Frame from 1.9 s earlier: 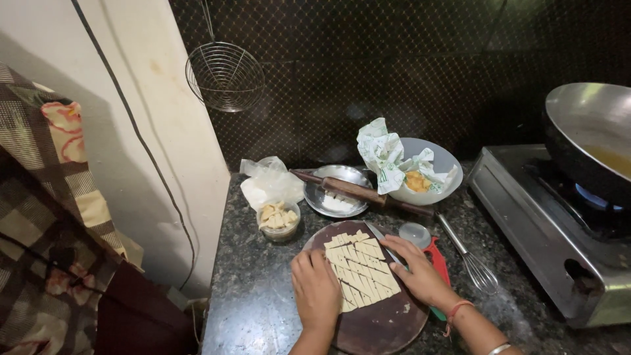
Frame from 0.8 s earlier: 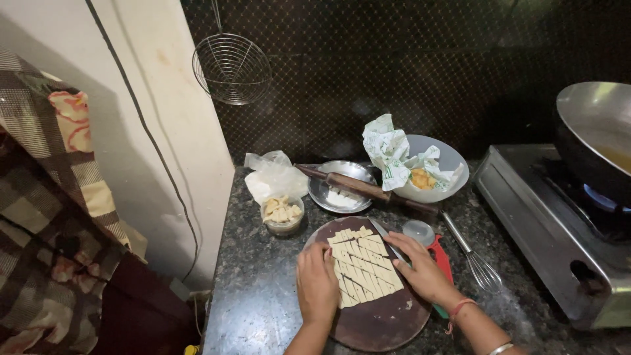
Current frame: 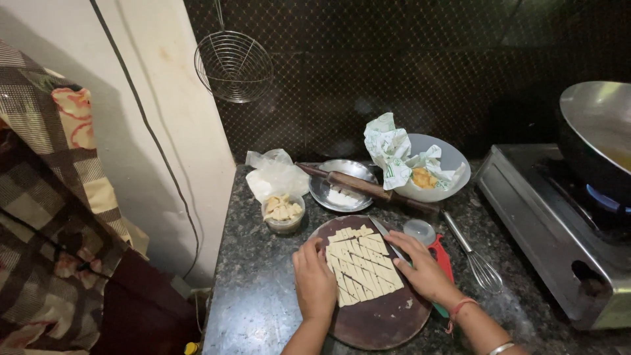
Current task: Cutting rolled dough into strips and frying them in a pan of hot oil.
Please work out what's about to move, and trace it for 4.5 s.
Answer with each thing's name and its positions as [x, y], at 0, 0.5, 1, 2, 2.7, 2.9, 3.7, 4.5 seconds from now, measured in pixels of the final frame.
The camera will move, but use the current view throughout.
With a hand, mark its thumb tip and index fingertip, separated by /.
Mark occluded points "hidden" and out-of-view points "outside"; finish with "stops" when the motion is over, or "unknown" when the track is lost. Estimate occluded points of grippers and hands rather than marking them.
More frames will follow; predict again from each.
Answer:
knife with teal handle: [404, 259] [407, 259] [409, 252] [384, 251] [392, 246] [407, 250] [398, 262] [446, 248]
left hand: [323, 251]/[319, 240] [325, 263]/[320, 244] [327, 250]/[321, 243] [316, 244]/[312, 243] [314, 244]/[312, 241] [321, 245]/[321, 244] [333, 235]/[328, 226] [492, 149]/[471, 129]
right hand: [396, 261]/[387, 237] [396, 261]/[395, 236] [411, 252]/[407, 238] [361, 259]/[352, 255] [368, 251]/[360, 249] [392, 242]/[388, 231] [384, 251]/[384, 233] [496, 156]/[479, 132]

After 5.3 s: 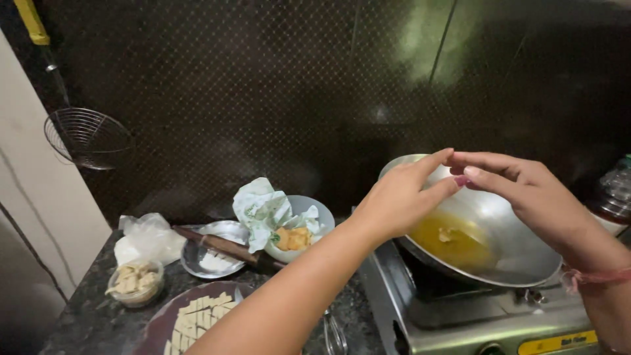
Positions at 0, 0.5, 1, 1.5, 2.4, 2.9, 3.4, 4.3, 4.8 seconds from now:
knife with teal handle: [240, 297] [240, 297] [240, 297] [240, 297] [240, 297] [240, 297] [261, 333] [208, 330] [202, 339]
left hand: [456, 186]/[446, 149] [473, 188]/[456, 149] [471, 183]/[455, 141] [473, 180]/[459, 139] [401, 186]/[387, 151] [241, 275]/[237, 267] [217, 299]/[211, 280] [205, 307]/[199, 288] [204, 306]/[198, 288]
right hand: [468, 172]/[454, 160] [483, 166]/[459, 158] [481, 164]/[459, 150] [483, 165]/[463, 150] [404, 177]/[386, 161] [292, 301]/[293, 285] [304, 333]/[315, 297] [293, 322]/[299, 296] [302, 332]/[296, 304]

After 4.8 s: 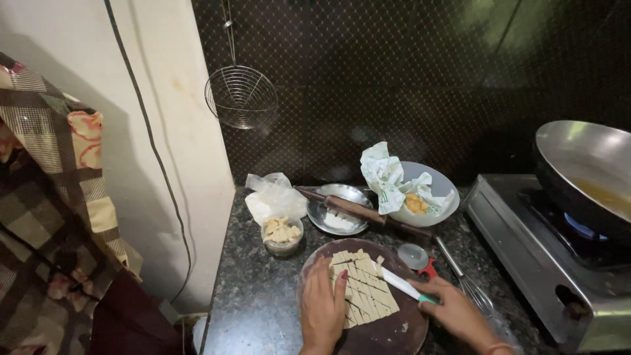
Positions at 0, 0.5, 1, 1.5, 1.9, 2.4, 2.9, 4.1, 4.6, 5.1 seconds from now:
knife with teal handle: [418, 295] [428, 303] [432, 311] [420, 311] [413, 308] [417, 310] [423, 291] [408, 304] [388, 317] [396, 328]
left hand: [342, 274]/[327, 258] [344, 275]/[329, 259] [344, 275]/[329, 260] [343, 275]/[327, 261] [342, 275]/[327, 261] [341, 273]/[326, 260] [331, 272]/[322, 258] [332, 272]/[320, 259] [311, 265]/[310, 257] [302, 264]/[308, 258]
right hand: [422, 308]/[410, 281] [431, 311]/[415, 287] [437, 323]/[414, 295] [423, 318]/[403, 295] [420, 319]/[397, 294] [425, 320]/[400, 295] [435, 295]/[408, 276] [415, 287]/[393, 292] [398, 320]/[379, 302] [413, 335]/[380, 315]

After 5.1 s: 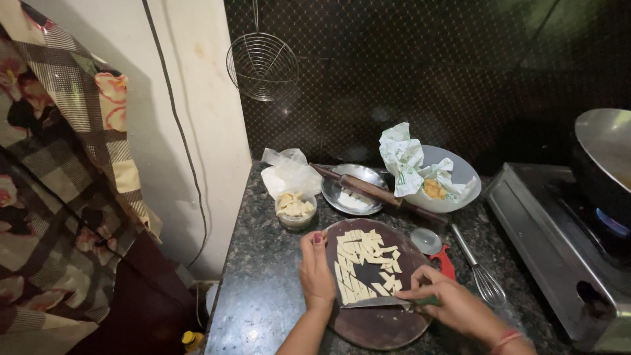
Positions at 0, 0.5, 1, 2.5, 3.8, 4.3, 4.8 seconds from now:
knife with teal handle: [406, 301] [406, 302] [406, 288] [400, 317] [404, 285] [402, 284] [414, 252]
left hand: [315, 238]/[321, 233] [319, 239]/[322, 236] [321, 240]/[323, 237] [314, 238]/[320, 237] [339, 246]/[331, 239] [339, 245]/[331, 238] [334, 243]/[326, 235]
right hand: [420, 317]/[389, 294] [419, 317]/[391, 298] [417, 301]/[395, 279] [413, 332]/[388, 311] [419, 281]/[408, 289] [415, 278]/[411, 297] [420, 253]/[414, 244]

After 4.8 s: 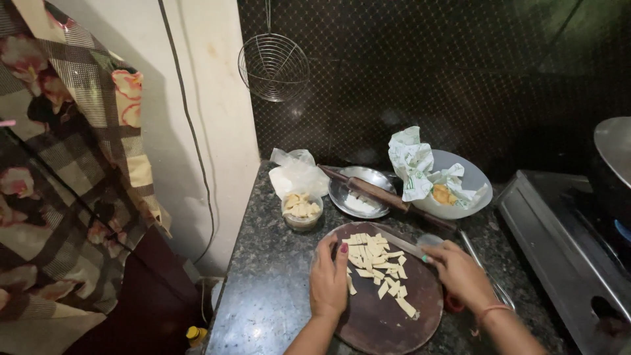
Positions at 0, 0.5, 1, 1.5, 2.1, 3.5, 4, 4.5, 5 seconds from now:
knife with teal handle: [424, 257] [408, 262] [416, 271] [414, 267] [418, 266] [420, 259] [401, 264] [412, 258] [404, 261]
batch of cut dough strips: [377, 264] [375, 267] [380, 274] stops
left hand: [342, 245]/[335, 237] [340, 244]/[328, 232] [343, 247]/[332, 233] [352, 252]/[345, 248] [352, 254]/[348, 251] [354, 258]/[349, 260] [361, 263]/[353, 256] [359, 261]/[354, 262] [350, 253]/[340, 244]
right hand: [430, 259]/[424, 248] [415, 263]/[398, 255] [424, 272]/[413, 264] [419, 270]/[410, 264] [423, 266]/[411, 259] [427, 263]/[418, 253] [410, 270]/[401, 258] [418, 261]/[418, 253] [409, 256]/[410, 251]

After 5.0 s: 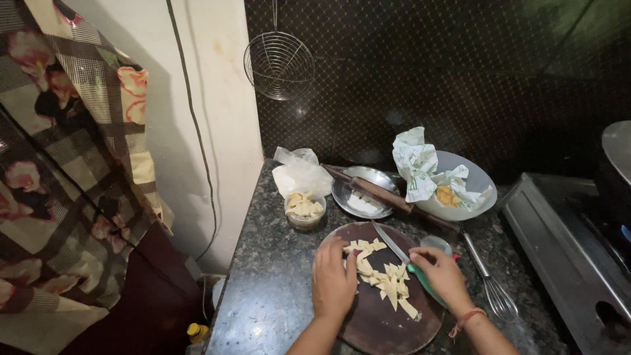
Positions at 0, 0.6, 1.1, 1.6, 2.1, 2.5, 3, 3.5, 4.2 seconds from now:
left hand: [354, 254]/[344, 245] [366, 259]/[349, 241] [365, 257]/[347, 240] [360, 254]/[345, 239] stops
right hand: [413, 258]/[413, 254] [391, 282]/[401, 248] [390, 282]/[398, 248] [398, 264]/[397, 244] [408, 270]/[405, 244] [414, 258]/[407, 247] [412, 251]/[406, 243] [406, 251]/[400, 240] [397, 258]/[396, 243]

